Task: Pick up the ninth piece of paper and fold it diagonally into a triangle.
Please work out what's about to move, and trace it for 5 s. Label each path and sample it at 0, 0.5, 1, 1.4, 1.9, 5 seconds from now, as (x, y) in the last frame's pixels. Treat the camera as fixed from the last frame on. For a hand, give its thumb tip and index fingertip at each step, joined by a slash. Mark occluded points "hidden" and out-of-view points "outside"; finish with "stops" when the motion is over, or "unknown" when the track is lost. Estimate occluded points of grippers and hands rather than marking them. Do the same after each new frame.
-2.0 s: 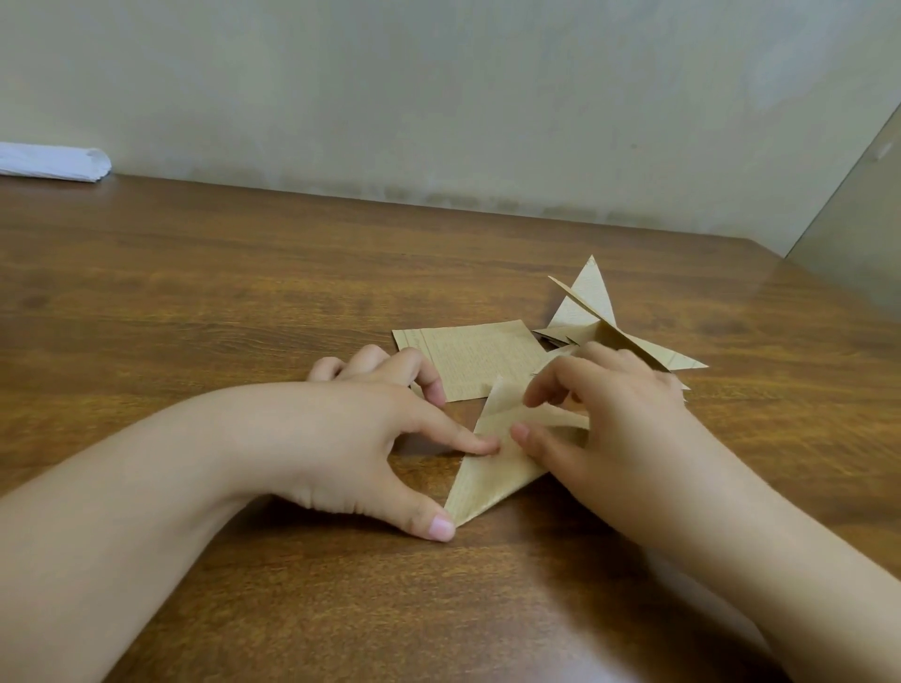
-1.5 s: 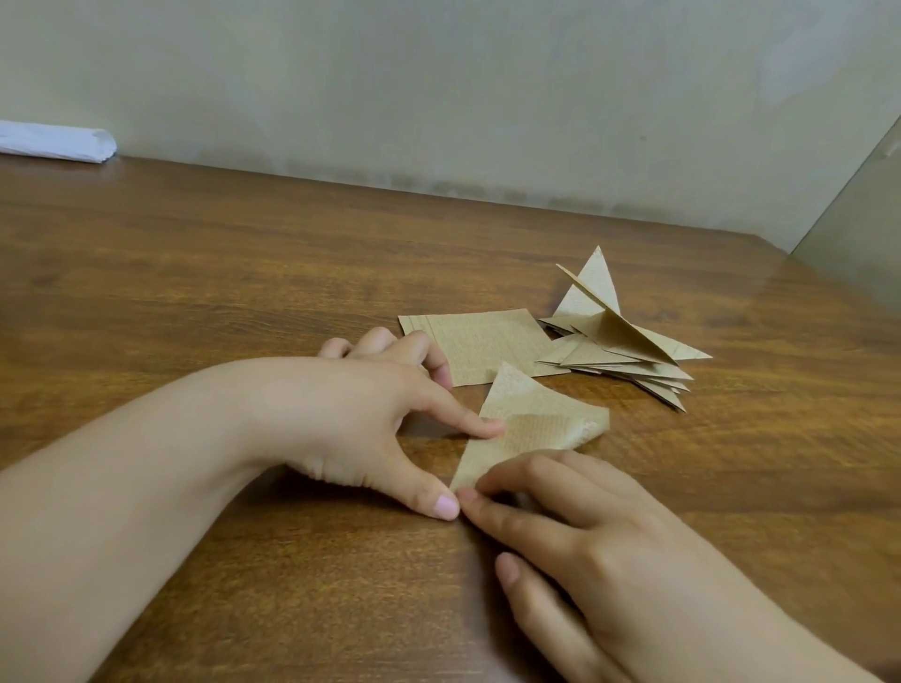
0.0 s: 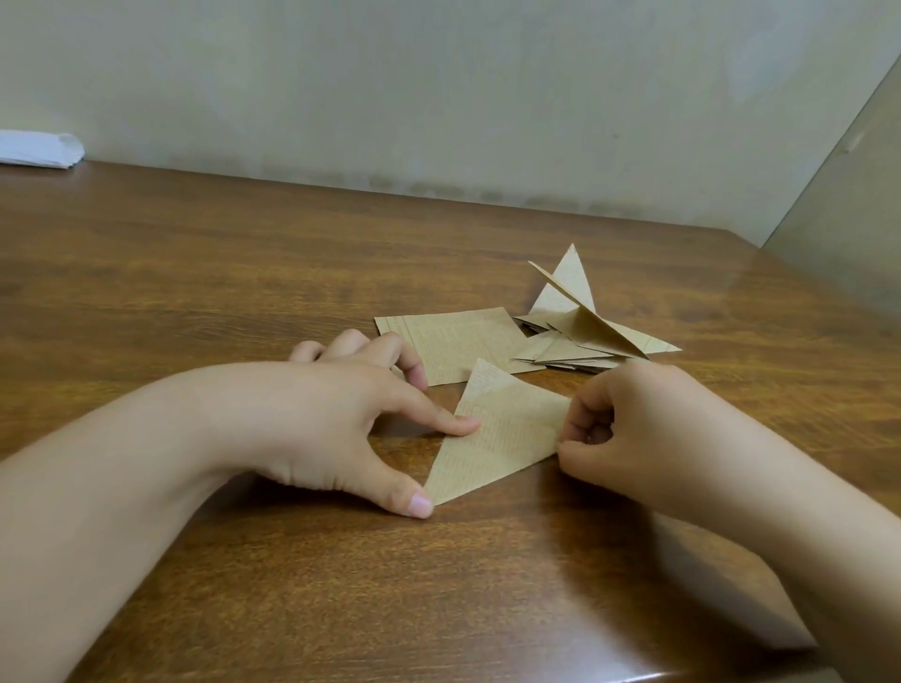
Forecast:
brown paper sheet folded into a triangle: (503, 430) (478, 421) (502, 429) (505, 428) (526, 465) (530, 553)
left hand: (456, 512)/(513, 424) (457, 510)/(508, 430) (456, 512)/(508, 422) (450, 506)/(509, 428) (481, 453)/(506, 467) outside/(502, 610)
right hand: (550, 439)/(558, 453) (477, 466)/(490, 474) (549, 442)/(556, 453) (562, 430)/(570, 416) (531, 590)/(506, 517) (562, 617)/(579, 636)

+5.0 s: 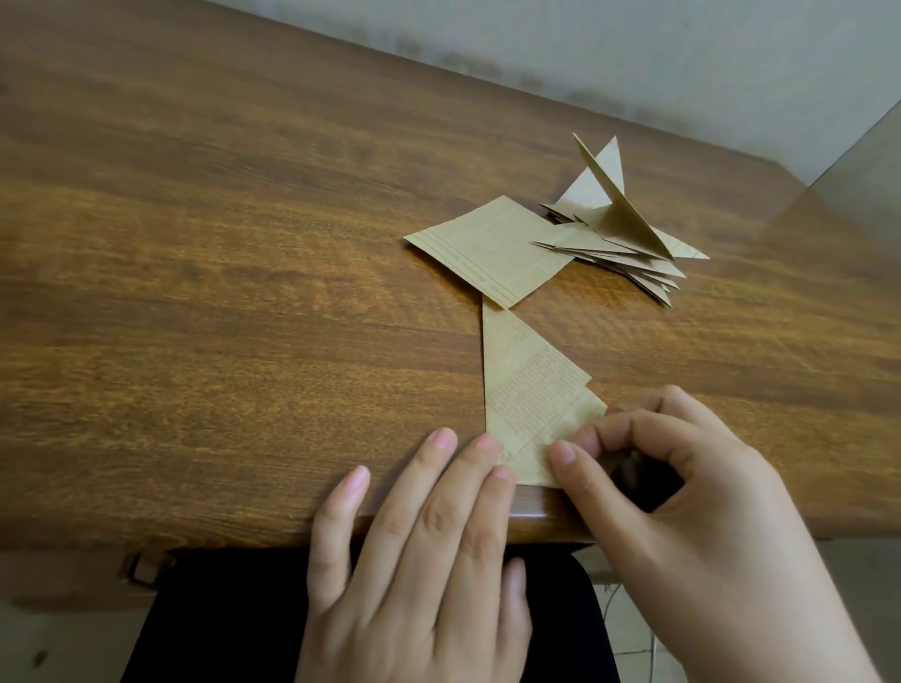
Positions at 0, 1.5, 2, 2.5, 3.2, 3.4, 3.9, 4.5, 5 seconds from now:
brown paper sheet folded into a triangle: (532, 401) (536, 401) (547, 408) (547, 415) (553, 417) (559, 422) (566, 440) (557, 447) (581, 431)
right hand: (556, 452)/(566, 477) (567, 448)/(568, 449) (574, 519)/(521, 468) (630, 525)/(578, 480) (565, 542)/(540, 491) (560, 536)/(520, 486) (500, 465)/(502, 473) (533, 426)/(547, 430) (542, 441)/(553, 398)

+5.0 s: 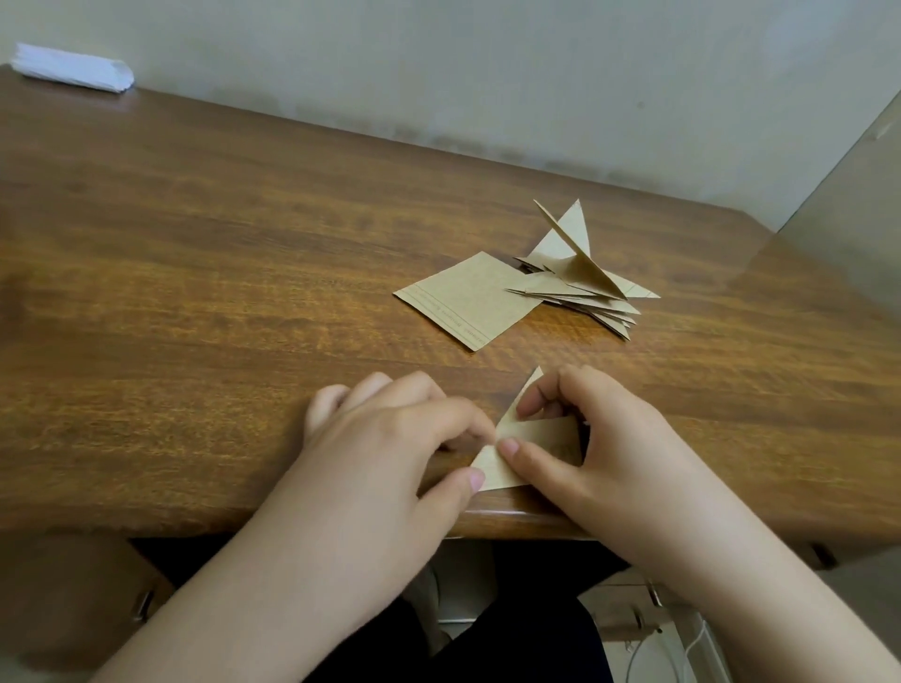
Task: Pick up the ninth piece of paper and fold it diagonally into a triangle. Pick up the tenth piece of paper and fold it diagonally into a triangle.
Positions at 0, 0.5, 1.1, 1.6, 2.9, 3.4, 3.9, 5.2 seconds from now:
brown paper sheet folded into a triangle: (532, 438) (533, 423) (538, 446) (538, 485) (423, 424) (454, 425) (469, 424) (561, 255)
left hand: (499, 464)/(506, 432) (500, 476)/(539, 418) (494, 469)/(540, 427) (503, 547)/(492, 537) (413, 442)/(454, 408) (383, 459)/(460, 400) (396, 459)/(458, 404) (493, 327)/(484, 278)
right hand: (501, 447)/(513, 414) (515, 498)/(481, 470) (586, 506)/(565, 479) (555, 522)/(551, 515) (424, 464)/(433, 472) (514, 433)/(521, 445) (534, 386)/(534, 391) (569, 271)/(569, 251)

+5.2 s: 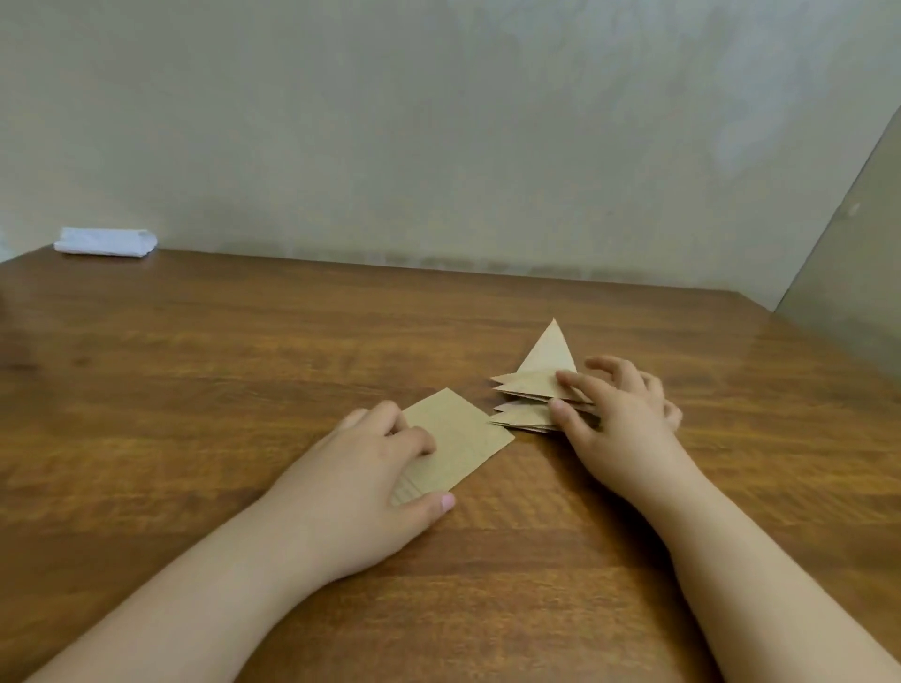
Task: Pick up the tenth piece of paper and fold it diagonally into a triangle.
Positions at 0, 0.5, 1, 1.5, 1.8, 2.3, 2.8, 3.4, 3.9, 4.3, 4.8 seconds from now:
brown paper sheet with printed border lines: (450, 439) (405, 556) outside outside outside outside (394, 621) (426, 672) (411, 635) (409, 622) (422, 621)
left hand: (468, 482)/(459, 422) (390, 591)/(398, 559) outside outside/(272, 656) outside outside (278, 640)/(265, 655) outside (341, 660)/outside outside/(359, 658) outside/(361, 668)
right hand: (551, 397)/(550, 372) (548, 384)/(540, 351) outside outside outside outside outside/(492, 652) outside (421, 572)/(450, 619) (409, 558)/(442, 577) (403, 541)/(423, 469)

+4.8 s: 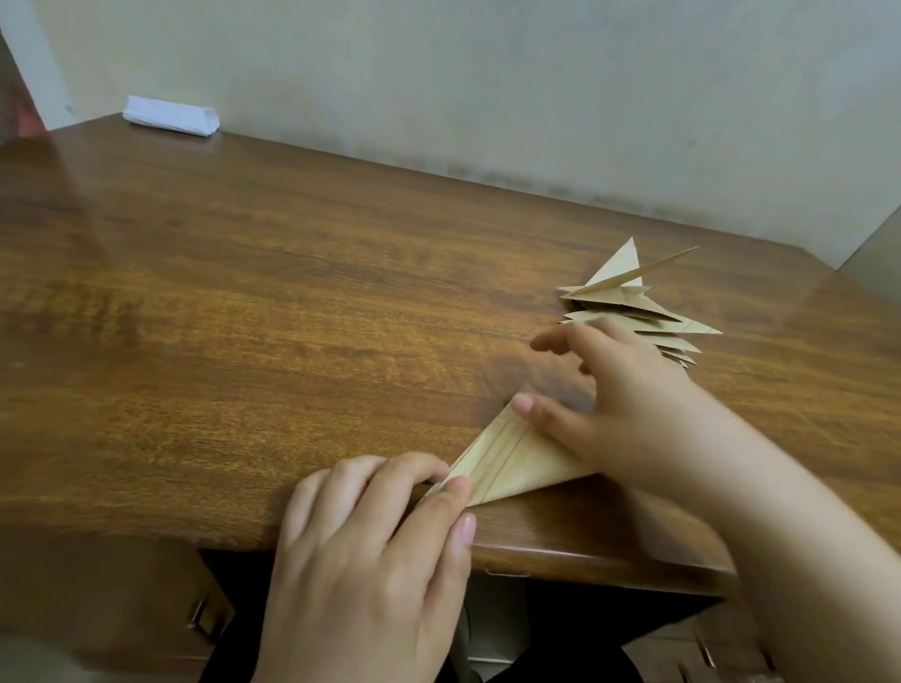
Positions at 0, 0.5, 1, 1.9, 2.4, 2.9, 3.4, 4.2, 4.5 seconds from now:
brown paper sheet with printed border lines: (521, 459) (533, 468) (563, 483) (541, 274) (542, 279) (562, 269) (556, 263) stops
left hand: (464, 510)/(464, 489) (475, 525)/(471, 497) (517, 477)/(482, 459) (496, 244)/(480, 240) (512, 267)/(502, 227) (490, 247)/(499, 255) (488, 242)/(493, 243) (485, 236)/(487, 245) (477, 221)/(492, 239)
right hand: (504, 397)/(515, 347) (504, 448)/(525, 434) (549, 424)/(533, 397) (563, 240)/(555, 212) (525, 264)/(513, 262) (555, 246)/(535, 267) (558, 244)/(539, 266) (561, 242)/(535, 269) (546, 237)/(541, 266)

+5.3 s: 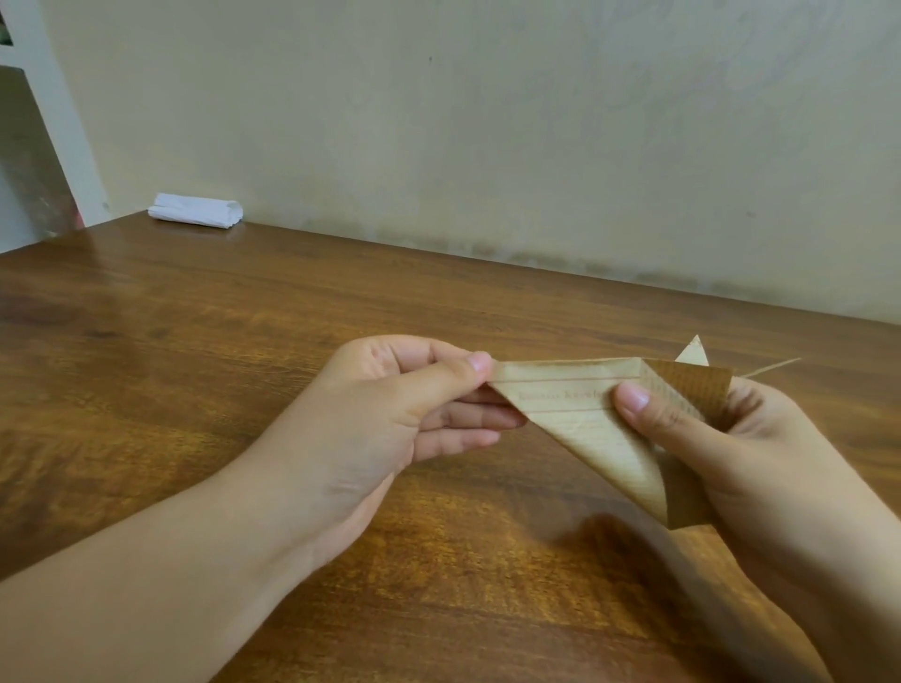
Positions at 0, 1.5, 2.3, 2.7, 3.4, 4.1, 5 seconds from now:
brown paper sheet with printed border lines: (617, 424) (625, 451) (617, 445) (618, 434) (614, 442) (591, 563) (583, 581)
left hand: (502, 375)/(525, 385) (541, 430)/(553, 385) (494, 379)/(532, 335) (512, 395)/(519, 324) (516, 419)/(542, 395) (555, 596)/(542, 534) (553, 654)/(606, 549)
right hand: (608, 410)/(585, 416) (620, 410)/(584, 416) (623, 403)/(602, 418) (641, 396)/(604, 405) (627, 399)/(594, 410) (538, 500)/(546, 512) (528, 518)/(543, 522)

